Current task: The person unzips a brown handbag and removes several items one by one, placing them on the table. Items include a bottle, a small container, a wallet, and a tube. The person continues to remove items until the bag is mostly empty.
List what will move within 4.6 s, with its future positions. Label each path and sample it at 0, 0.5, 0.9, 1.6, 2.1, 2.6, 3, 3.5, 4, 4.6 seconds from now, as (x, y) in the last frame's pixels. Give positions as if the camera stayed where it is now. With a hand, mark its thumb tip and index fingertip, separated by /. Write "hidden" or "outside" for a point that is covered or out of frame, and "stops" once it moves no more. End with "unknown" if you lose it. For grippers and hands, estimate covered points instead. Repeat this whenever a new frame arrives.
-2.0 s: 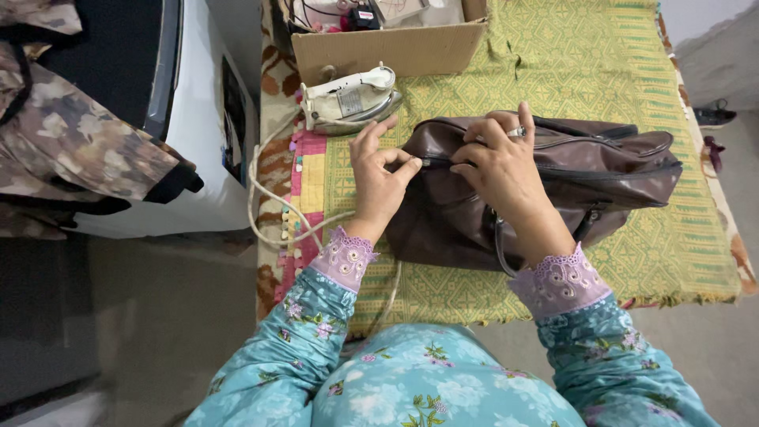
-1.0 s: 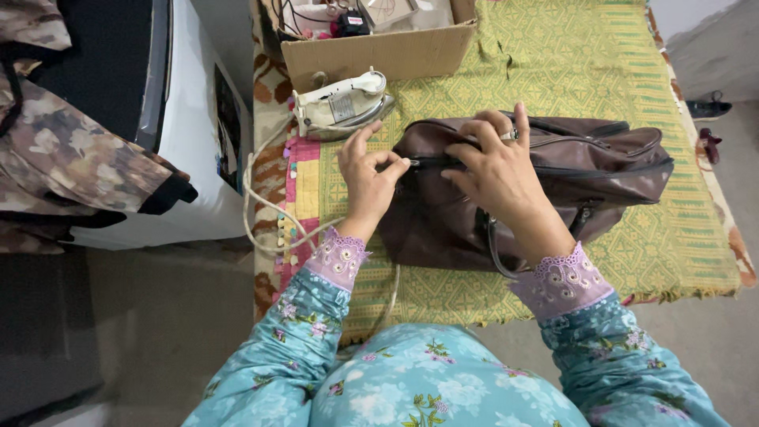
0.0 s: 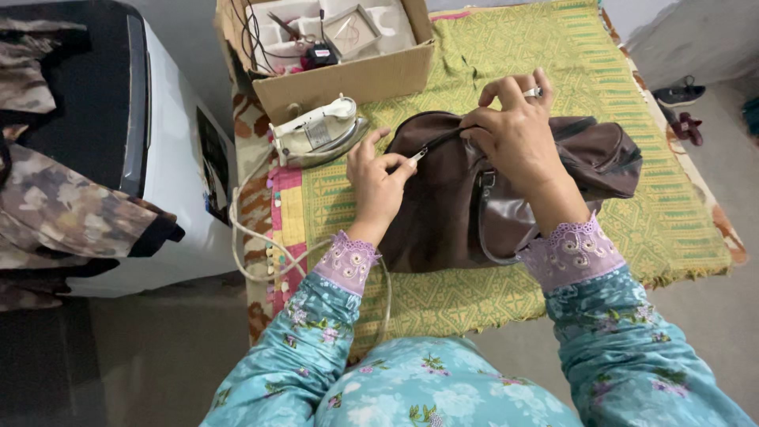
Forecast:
left hand: (416, 166)/(410, 168) (403, 173)/(399, 175) (396, 159)/(390, 164) (399, 188)/(387, 181) (403, 196)/(391, 192) (397, 192)/(392, 192) (398, 193)/(381, 177) (400, 191)/(390, 183) (392, 198)/(383, 182) (390, 198)/(380, 183)
right hand: (466, 136)/(466, 126) (457, 142)/(457, 130) (452, 141)/(453, 130) (430, 180)/(420, 146) (423, 190)/(405, 157) (402, 193)/(409, 188) (403, 189)/(406, 189) (402, 187)/(408, 189) (405, 182)/(407, 180) (418, 166)/(421, 167)

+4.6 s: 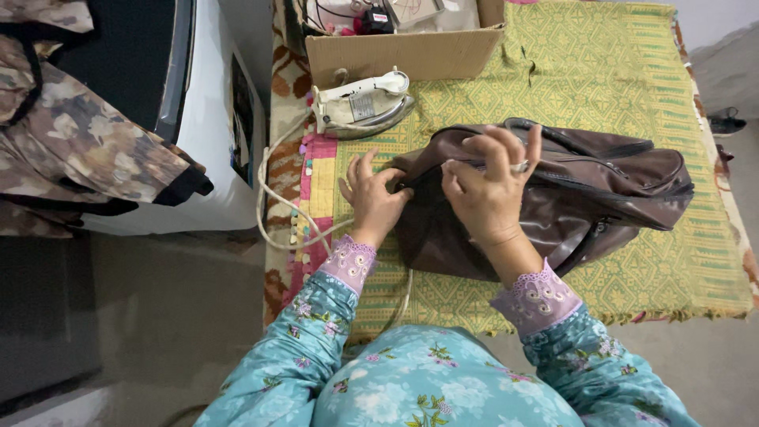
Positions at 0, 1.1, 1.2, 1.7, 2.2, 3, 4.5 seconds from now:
brown leather handbag: (536, 197) (536, 213) (536, 213) (536, 213) (536, 213) (517, 212) (531, 222)
left hand: (411, 196)/(404, 179) (417, 164)/(409, 131) (437, 165)/(430, 114) (447, 189)/(450, 122) (447, 225)/(449, 187) (442, 200)/(434, 194) (523, 213)/(518, 215)
right hand: (449, 168)/(453, 170) (523, 162)/(532, 142) (524, 164)/(546, 130) (562, 185)/(626, 135) (462, 231)/(479, 197) (462, 199)/(474, 205) (539, 223)/(555, 228)

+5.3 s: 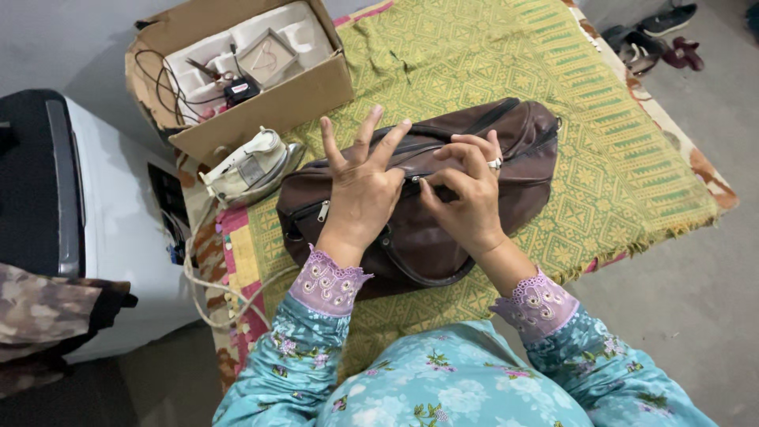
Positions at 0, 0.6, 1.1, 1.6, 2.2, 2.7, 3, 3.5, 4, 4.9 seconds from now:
brown leather handbag: (421, 196) (423, 201) (433, 206) (447, 213) (475, 216) (481, 222) (479, 224) (469, 228) (451, 218) (432, 223)
left hand: (404, 177)/(397, 184) (392, 188)/(384, 192) (415, 184)/(408, 195) (420, 192)/(418, 198) (467, 184)/(460, 199) (497, 181)/(498, 179) (485, 185)/(478, 200) (487, 188)/(487, 187) (483, 182)/(480, 186) (495, 175)/(488, 186)
right hand: (424, 185)/(433, 187) (441, 184)/(451, 184) (440, 190)/(451, 190) (475, 188)/(487, 187) (500, 190)/(510, 186) (509, 194)/(519, 190) (516, 188)/(526, 185) (519, 190)/(529, 187) (510, 190)/(523, 188) (526, 184)/(537, 183)

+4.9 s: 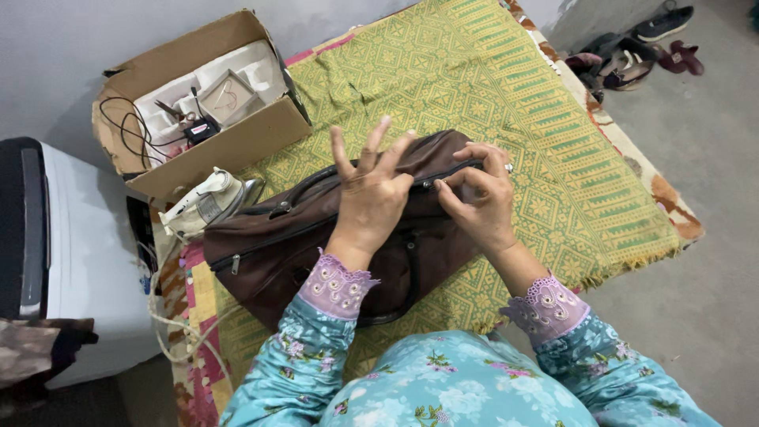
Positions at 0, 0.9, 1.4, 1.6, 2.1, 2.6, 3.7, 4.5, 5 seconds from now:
brown leather handbag: (349, 230) (370, 243) (381, 246) (384, 243) (384, 244) (388, 237) (402, 225) (391, 227) (387, 216)
left hand: (406, 179)/(401, 190) (425, 179)/(422, 185) (444, 187)/(441, 196) (445, 183)/(443, 193) (461, 174)/(455, 183) (456, 163)/(450, 178) (481, 149)/(477, 160) (474, 147)/(471, 162) (476, 142)/(471, 157)
right hand: (439, 185)/(449, 184) (459, 179)/(466, 177) (471, 186)/(479, 185) (476, 182)/(483, 181) (475, 187)/(483, 181) (482, 173)/(487, 175) (498, 166)/(505, 171) stops

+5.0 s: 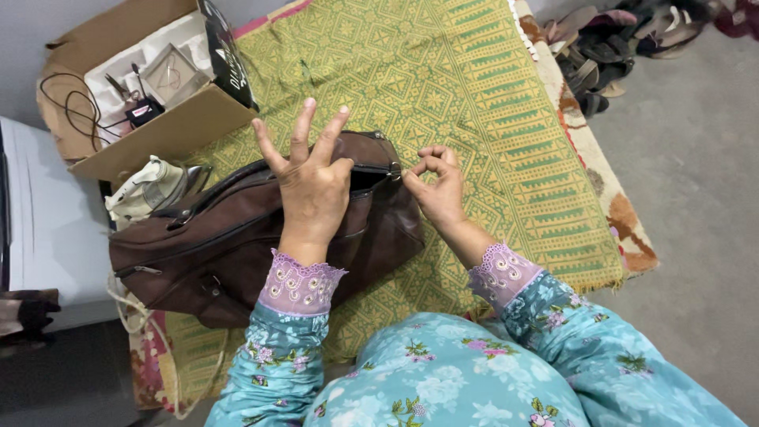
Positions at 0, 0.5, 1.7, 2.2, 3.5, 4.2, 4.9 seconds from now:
brown leather handbag: (270, 230) (265, 234) (212, 247) (213, 235) (210, 220) (196, 248) (206, 246)
left hand: (351, 160)/(347, 177) (342, 170)/(338, 178) (100, 261)/(84, 265) (137, 251)/(104, 252) (107, 237)/(99, 242) (100, 257)/(94, 259) (111, 256)/(106, 260)
right hand: (405, 173)/(414, 177) (401, 170)/(411, 173) (173, 255)/(144, 229) (146, 210)/(127, 207) (149, 234)/(160, 234) (114, 270)/(124, 254) (134, 264)/(142, 255)

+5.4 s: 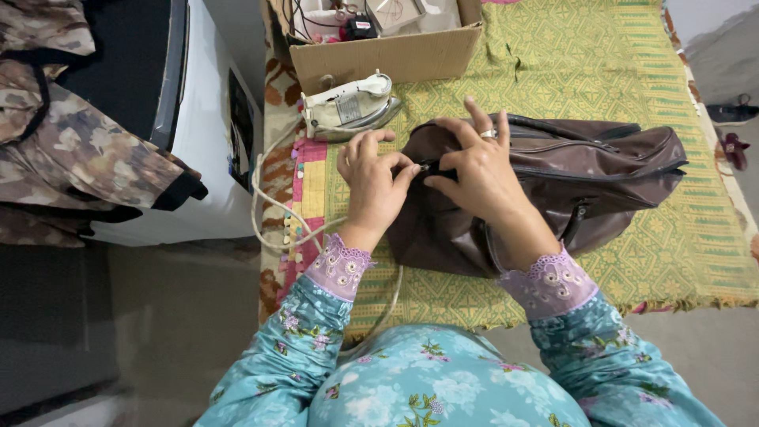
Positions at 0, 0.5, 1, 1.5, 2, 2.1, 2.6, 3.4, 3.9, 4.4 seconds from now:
brown leather handbag: (529, 192) (530, 191) (530, 190) (531, 190) (527, 188) (526, 188) (528, 186) (537, 196) (499, 200) (474, 186)
left hand: (419, 172)/(409, 172) (417, 173)/(407, 173) (417, 172)/(407, 173) (410, 177)/(402, 176) (408, 179)/(399, 180) (404, 182)/(396, 183) (398, 188)/(390, 187) (490, 185)/(492, 157) (452, 122)/(451, 117) (428, 83)/(428, 82)
right hand: (431, 187)/(442, 174) (441, 182)/(449, 172) (434, 185)/(440, 174) (435, 184)/(442, 170) (432, 184)/(433, 172) (433, 183)/(434, 173) (436, 184)/(439, 177) (537, 201)/(545, 170) (542, 131)/(550, 128) (493, 70)/(499, 71)

